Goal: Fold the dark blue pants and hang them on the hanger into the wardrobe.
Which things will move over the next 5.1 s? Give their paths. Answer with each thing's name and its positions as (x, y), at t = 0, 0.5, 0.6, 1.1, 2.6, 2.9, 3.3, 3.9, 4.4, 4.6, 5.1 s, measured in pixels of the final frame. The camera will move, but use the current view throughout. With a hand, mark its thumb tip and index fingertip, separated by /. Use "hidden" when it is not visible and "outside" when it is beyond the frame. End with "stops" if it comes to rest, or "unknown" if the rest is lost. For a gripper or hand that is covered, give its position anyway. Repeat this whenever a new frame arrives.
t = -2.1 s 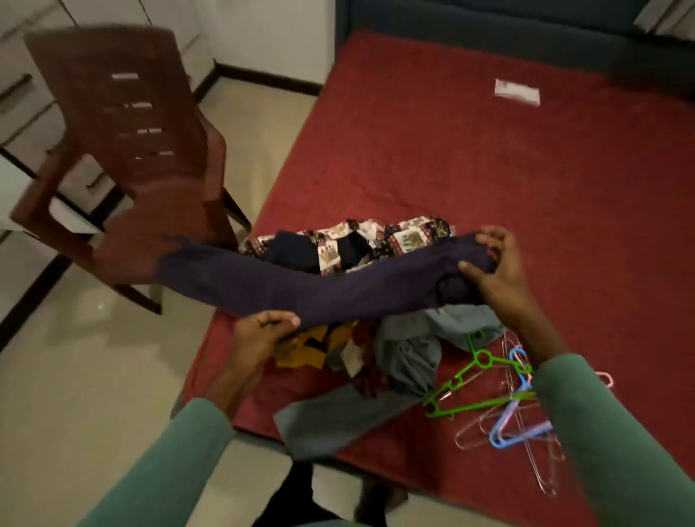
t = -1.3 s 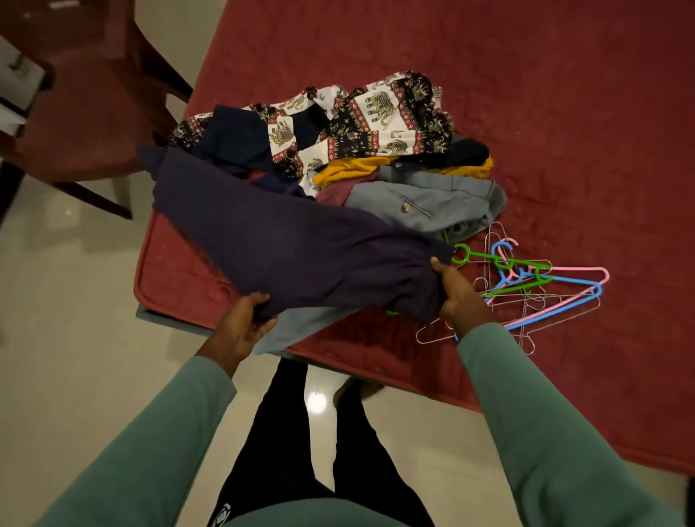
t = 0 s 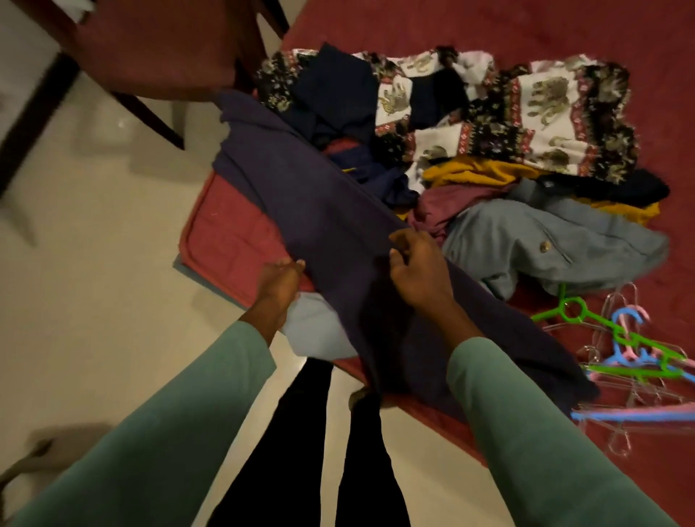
dark blue pants: (364, 266) (325, 244) (320, 233) (317, 220) (298, 207) (303, 210) (300, 210) (281, 210) (292, 227) (290, 225) (282, 203)
left hand: (303, 263)/(301, 268) (238, 167)/(238, 172) (234, 162)/(237, 164) (240, 158)/(240, 171) (207, 154)/(207, 153) (193, 137)/(194, 138) (181, 145)/(190, 145) (132, 152)/(140, 140) (127, 151)/(141, 143) (127, 139)/(142, 133) (129, 72)/(149, 59)
right hand: (393, 255)/(391, 240) (290, 155)/(305, 142) (289, 142)/(299, 142) (263, 125)/(270, 116) (236, 98)/(246, 117) (247, 96)/(250, 118) (222, 134)/(242, 136) (213, 80)/(226, 100) (285, 181)/(296, 171) (308, 164)/(306, 170) (254, 152)/(258, 170)

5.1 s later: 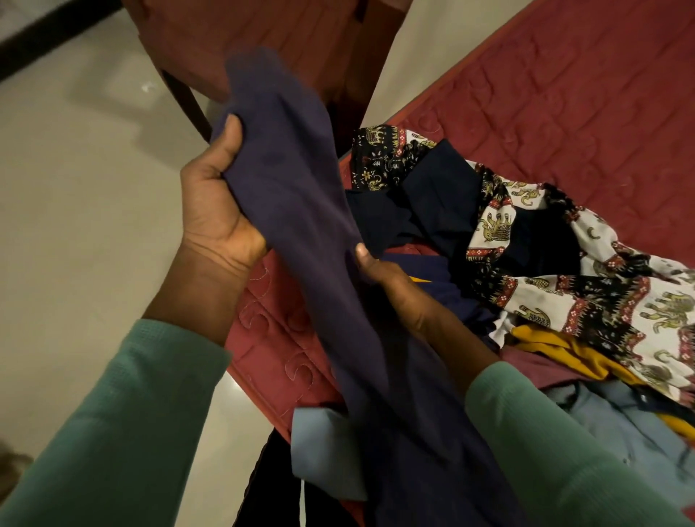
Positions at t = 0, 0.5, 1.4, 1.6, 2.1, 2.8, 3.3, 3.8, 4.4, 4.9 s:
dark blue pants: (375, 348) (393, 366) (405, 397) (404, 402) (411, 405) outside hidden hidden hidden hidden
left hand: (247, 132)/(272, 117) (264, 243)/(243, 235) (379, 375)/(364, 368) (366, 378)/(353, 362) (377, 379)/(370, 374) outside unknown
right hand: (350, 259)/(339, 271) (382, 301)/(395, 292) (433, 356)/(435, 361) (447, 347)/(445, 361) (443, 364)/(430, 378) outside unknown

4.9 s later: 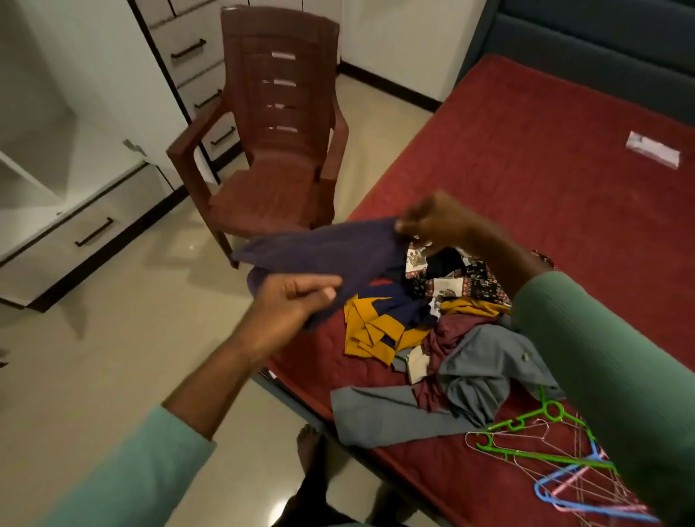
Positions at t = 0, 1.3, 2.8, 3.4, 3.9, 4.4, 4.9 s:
dark blue pants: (331, 255) (370, 377) (371, 359) (397, 374) (382, 378) (379, 372) (363, 359)
left hand: (331, 292)/(339, 278) (306, 311)/(304, 302) (313, 286)/(310, 282) (405, 315)/(410, 317) (334, 314)/(333, 311) (317, 304)/(317, 303) (421, 368)/(427, 356)
right hand: (403, 229)/(408, 238) (351, 327)/(354, 322) (446, 393)/(453, 390) (490, 420)/(491, 420) (484, 401)/(496, 402) (432, 402)/(467, 397) (447, 430)/(458, 431)

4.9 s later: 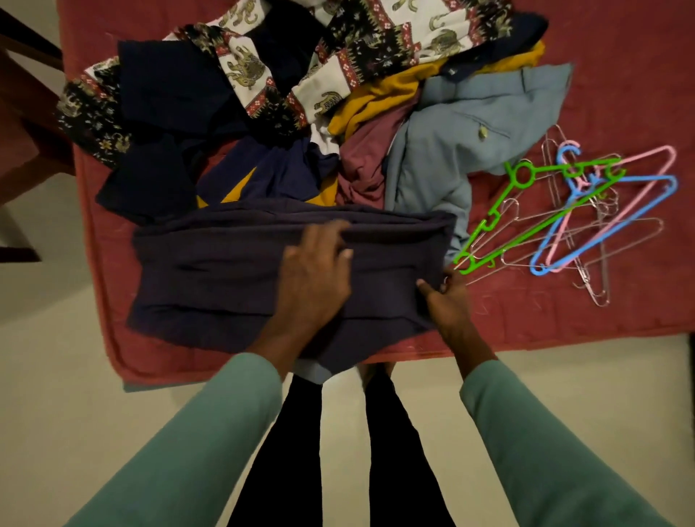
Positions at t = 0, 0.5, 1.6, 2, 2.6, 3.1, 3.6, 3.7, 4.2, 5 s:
dark blue pants: (277, 283) (291, 279) (291, 279) (291, 279) (289, 282) (297, 275) (318, 274) (320, 273) (229, 228) hidden
silver wire hanger: (516, 241) (519, 246) (491, 228) (451, 252) (436, 277) (371, 289) (299, 293) (289, 299) outside hidden
left hand: (356, 254)/(355, 230) (428, 287)/(417, 232) (461, 279)/(441, 252) (436, 266)/(437, 269) (420, 300)/(431, 291) (356, 309)/(365, 297) (282, 322)/(293, 309) (274, 327)/(285, 313) outside unknown
right hand: (424, 286)/(435, 276) (499, 262)/(521, 259) (465, 317)/(465, 297) (431, 325)/(424, 313) (433, 265)/(446, 262) (461, 275)/(460, 281) (436, 256)/(440, 250) (441, 257)/(444, 249) (351, 228)/(353, 197) unknown

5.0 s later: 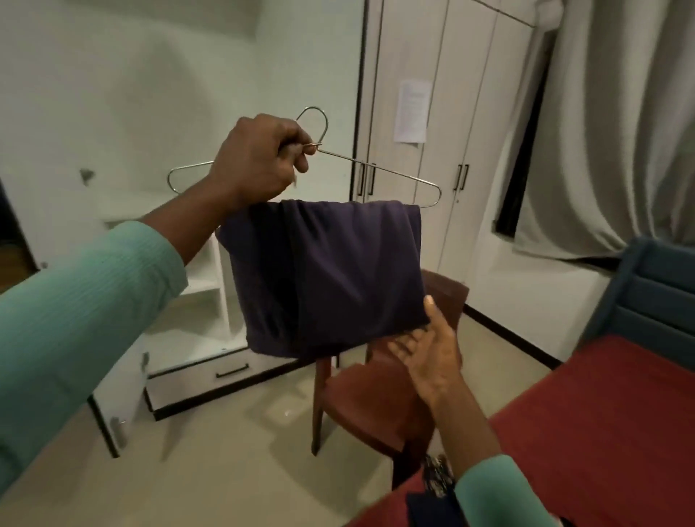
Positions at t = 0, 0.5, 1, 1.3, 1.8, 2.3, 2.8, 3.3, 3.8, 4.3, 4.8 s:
dark blue pants: (331, 277) (191, 255) (194, 228) (220, 199) (228, 163) (225, 154) (235, 122) (249, 89) (262, 48) (264, 48) (240, 48)
silver wire hanger: (309, 174) (137, 149) (150, 145) (197, 126) (209, 117) (208, 101) (228, 72) (239, 38) outside (256, 5) (242, 20)
left hand: (284, 143)/(301, 148) (112, 124)/(127, 126) (131, 130)/(141, 132) (183, 111)/(190, 112) (198, 120)/(202, 122) (199, 95)/(202, 96) (221, 61)/(223, 63) (235, 28)/(237, 28) (255, 22)/(256, 14) (257, 38)/(257, 26) (249, 64)/(250, 51)
right hand: (407, 291)/(398, 294) (212, 179)/(227, 197) (199, 163)/(200, 163) (233, 149)/(234, 158) (230, 108)/(232, 114) (229, 107)/(231, 114) (245, 96)/(250, 100) (260, 37)/(268, 45) outside outside (264, 48)/(267, 26)

